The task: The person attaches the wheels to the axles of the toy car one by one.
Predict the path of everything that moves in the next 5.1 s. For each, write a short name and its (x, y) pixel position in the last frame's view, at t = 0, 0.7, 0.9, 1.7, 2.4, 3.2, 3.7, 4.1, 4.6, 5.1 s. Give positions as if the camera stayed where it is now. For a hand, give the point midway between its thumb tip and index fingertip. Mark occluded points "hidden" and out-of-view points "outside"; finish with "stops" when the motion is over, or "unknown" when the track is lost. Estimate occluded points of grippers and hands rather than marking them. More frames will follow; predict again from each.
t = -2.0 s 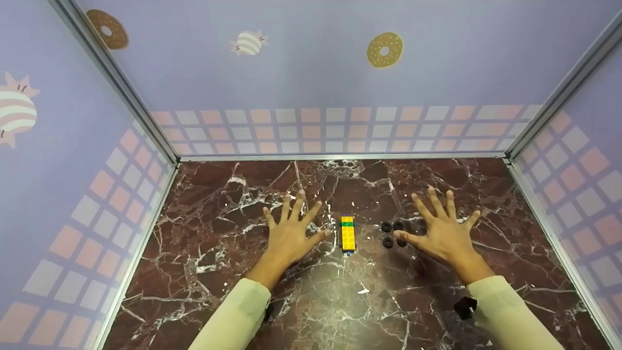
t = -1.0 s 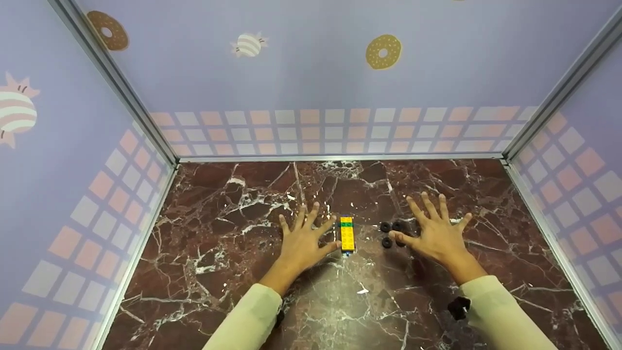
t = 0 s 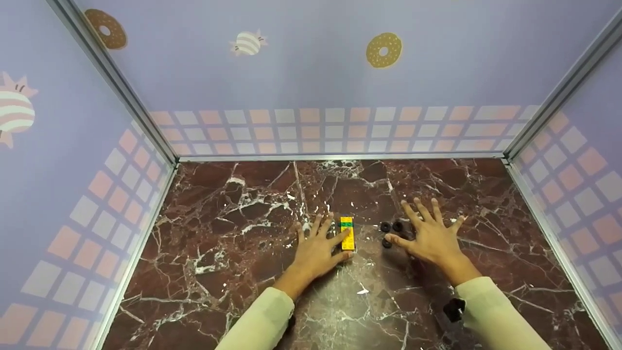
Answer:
left hand: (348, 236) (354, 234) (355, 234) (355, 236) (353, 228) (349, 220) (346, 217) stops

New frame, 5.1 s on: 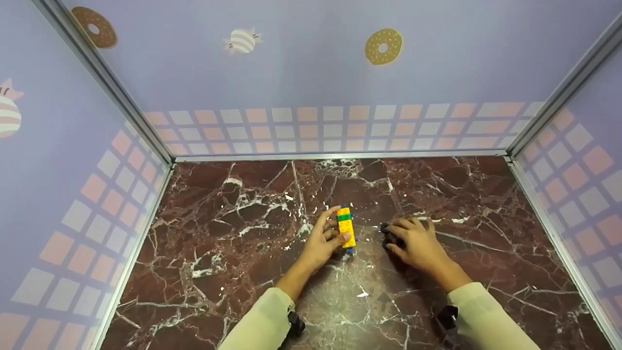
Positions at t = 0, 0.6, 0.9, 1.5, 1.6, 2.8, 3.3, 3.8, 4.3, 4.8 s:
small black toy wheel: (387, 243) (387, 243) (387, 243) (389, 238) (389, 237) (388, 229) (384, 226) (378, 224) (373, 223) (367, 222)
right hand: (384, 231) (381, 238) (380, 239) (384, 234) (384, 233) (384, 226) (378, 223) (373, 221) (367, 219) (360, 220)

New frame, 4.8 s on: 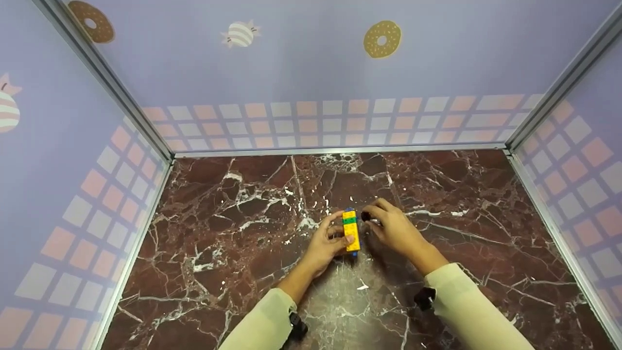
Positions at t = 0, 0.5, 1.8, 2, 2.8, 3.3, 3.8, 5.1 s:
right hand: (360, 213) (356, 213) (354, 213) (354, 212) (354, 212) (355, 212) (356, 209) (371, 220)

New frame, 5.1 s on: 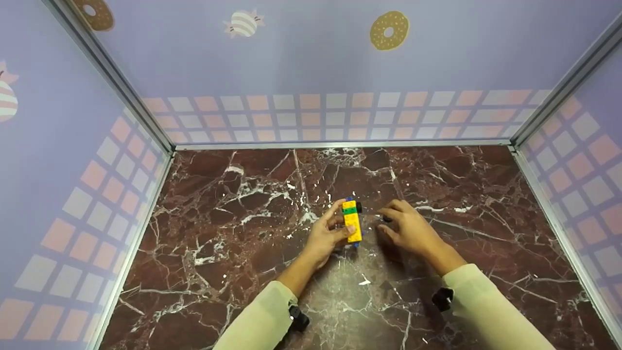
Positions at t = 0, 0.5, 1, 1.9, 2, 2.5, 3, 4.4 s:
small black toy wheel: hidden (405, 231) (404, 231) (404, 231) (404, 231) (403, 228) (398, 224) (382, 221)
right hand: (374, 215) (391, 224) (396, 227) (398, 227) (398, 226) (397, 224) (391, 221) (376, 218)

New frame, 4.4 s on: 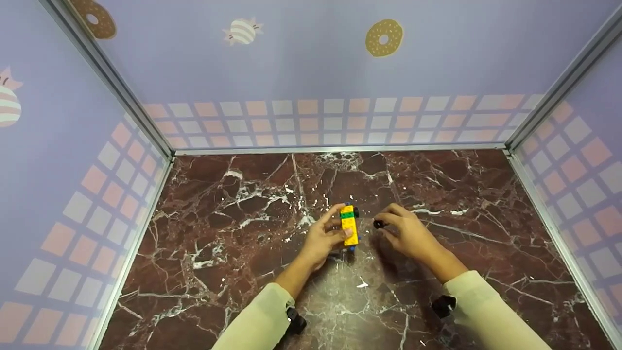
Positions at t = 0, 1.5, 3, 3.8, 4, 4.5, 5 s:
small black toy wheel: (379, 224) (366, 233) (362, 235) stops
right hand: (373, 221) (360, 230) stops

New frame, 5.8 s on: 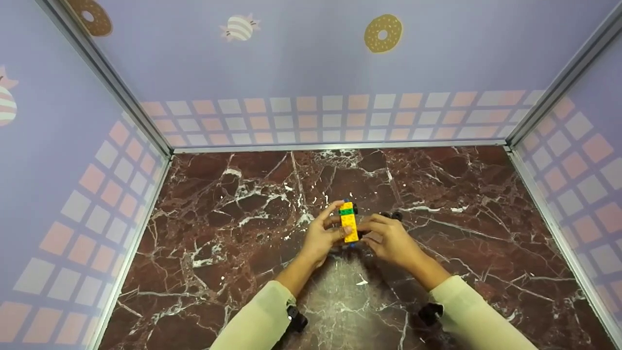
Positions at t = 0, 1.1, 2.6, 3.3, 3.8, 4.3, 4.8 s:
right hand: (356, 230) (355, 232) (354, 200) (350, 202) (350, 202) (354, 201) (357, 201)

